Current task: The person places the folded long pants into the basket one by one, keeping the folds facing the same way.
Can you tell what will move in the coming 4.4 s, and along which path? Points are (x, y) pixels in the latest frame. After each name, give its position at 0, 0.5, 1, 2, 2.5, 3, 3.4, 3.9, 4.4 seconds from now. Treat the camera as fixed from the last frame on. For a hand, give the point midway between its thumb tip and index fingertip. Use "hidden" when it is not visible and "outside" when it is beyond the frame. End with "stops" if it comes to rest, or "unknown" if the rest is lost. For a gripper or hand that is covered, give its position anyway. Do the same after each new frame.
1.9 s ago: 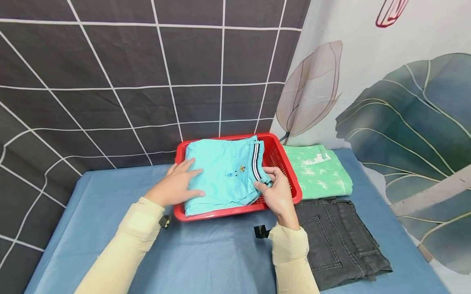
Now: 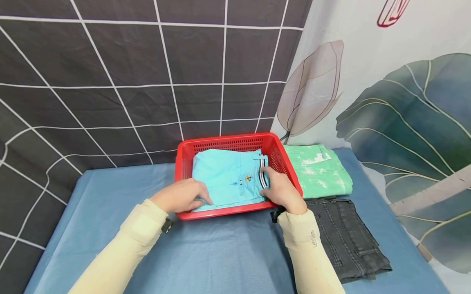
left hand: (209, 205) (210, 207) (208, 207) (209, 202) (213, 198) (216, 197) (222, 201) (234, 207) (249, 216)
right hand: (264, 181) (265, 195) (264, 194) (263, 193) (265, 189) (273, 184) (280, 182) (298, 178) (315, 181)

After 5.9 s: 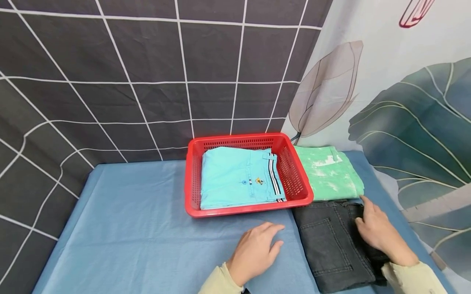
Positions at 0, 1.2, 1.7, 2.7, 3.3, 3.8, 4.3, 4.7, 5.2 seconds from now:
folded dark gray jeans: (341, 244) (341, 244) (340, 243) (338, 242) (339, 244) (337, 247) (336, 248) (335, 249) (333, 251)
left hand: (288, 236) (304, 236) (311, 236) (316, 238) (316, 239) (318, 240) (316, 241) stops
right hand: (367, 204) (365, 220) (365, 219) (364, 224) (365, 228) (363, 230) unknown

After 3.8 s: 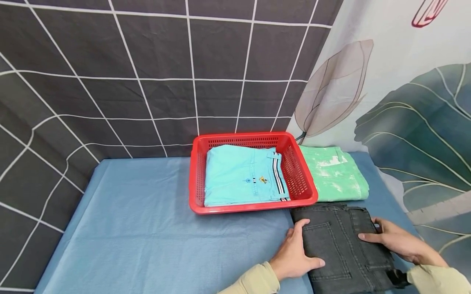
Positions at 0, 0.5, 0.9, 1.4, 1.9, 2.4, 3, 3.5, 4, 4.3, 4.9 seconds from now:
folded dark gray jeans: (344, 247) (343, 249) (342, 250) (341, 252) (340, 252) (340, 254) (343, 256) (345, 258) (347, 257) (347, 258) (350, 260)

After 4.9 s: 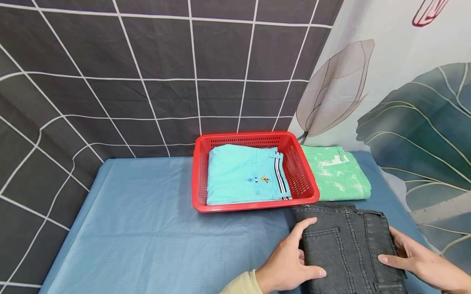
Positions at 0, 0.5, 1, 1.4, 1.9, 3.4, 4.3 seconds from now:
folded dark gray jeans: (351, 257) (351, 258) (354, 257) (350, 254) (346, 248) (328, 230) (319, 221)
left hand: (325, 246) (325, 247) (327, 247) (323, 241) (311, 228) (298, 212) (289, 204)
right hand: (384, 239) (385, 239) (388, 237) (385, 234) (380, 230) unknown

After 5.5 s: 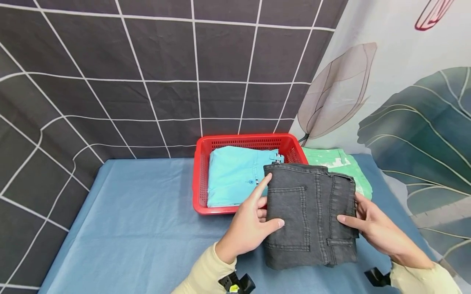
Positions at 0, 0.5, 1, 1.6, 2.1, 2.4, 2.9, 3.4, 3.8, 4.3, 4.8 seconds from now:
folded dark gray jeans: (311, 216) (305, 212) (300, 208) (293, 202) (289, 196) (285, 193) (281, 189) (276, 184) (271, 181) (265, 178) (259, 174)
left hand: (281, 198) (275, 194) (269, 191) (261, 186) (256, 180) (253, 178) (248, 176) (243, 172) (239, 169) (234, 166) (227, 161)
right hand: (340, 202) (334, 200) (329, 197) (327, 195) (325, 192) (322, 189) (316, 184) (311, 179) (306, 177) (297, 179) (291, 176)

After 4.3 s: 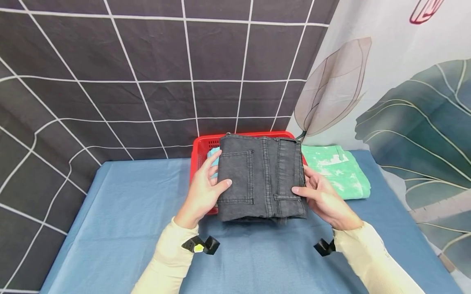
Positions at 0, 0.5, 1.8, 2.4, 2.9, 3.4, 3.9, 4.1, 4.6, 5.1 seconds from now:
folded dark gray jeans: (261, 177) (255, 173) (242, 167) (241, 167) (239, 170) (238, 171) stops
left hand: (230, 166) (223, 161) (212, 156) (213, 157) (212, 159) (210, 161) (211, 163) (213, 164) (217, 169) (222, 176)
right hand: (293, 177) (287, 174) (273, 162) (272, 166) (268, 168) (266, 169) (264, 168) (263, 169) (267, 169) (264, 173)

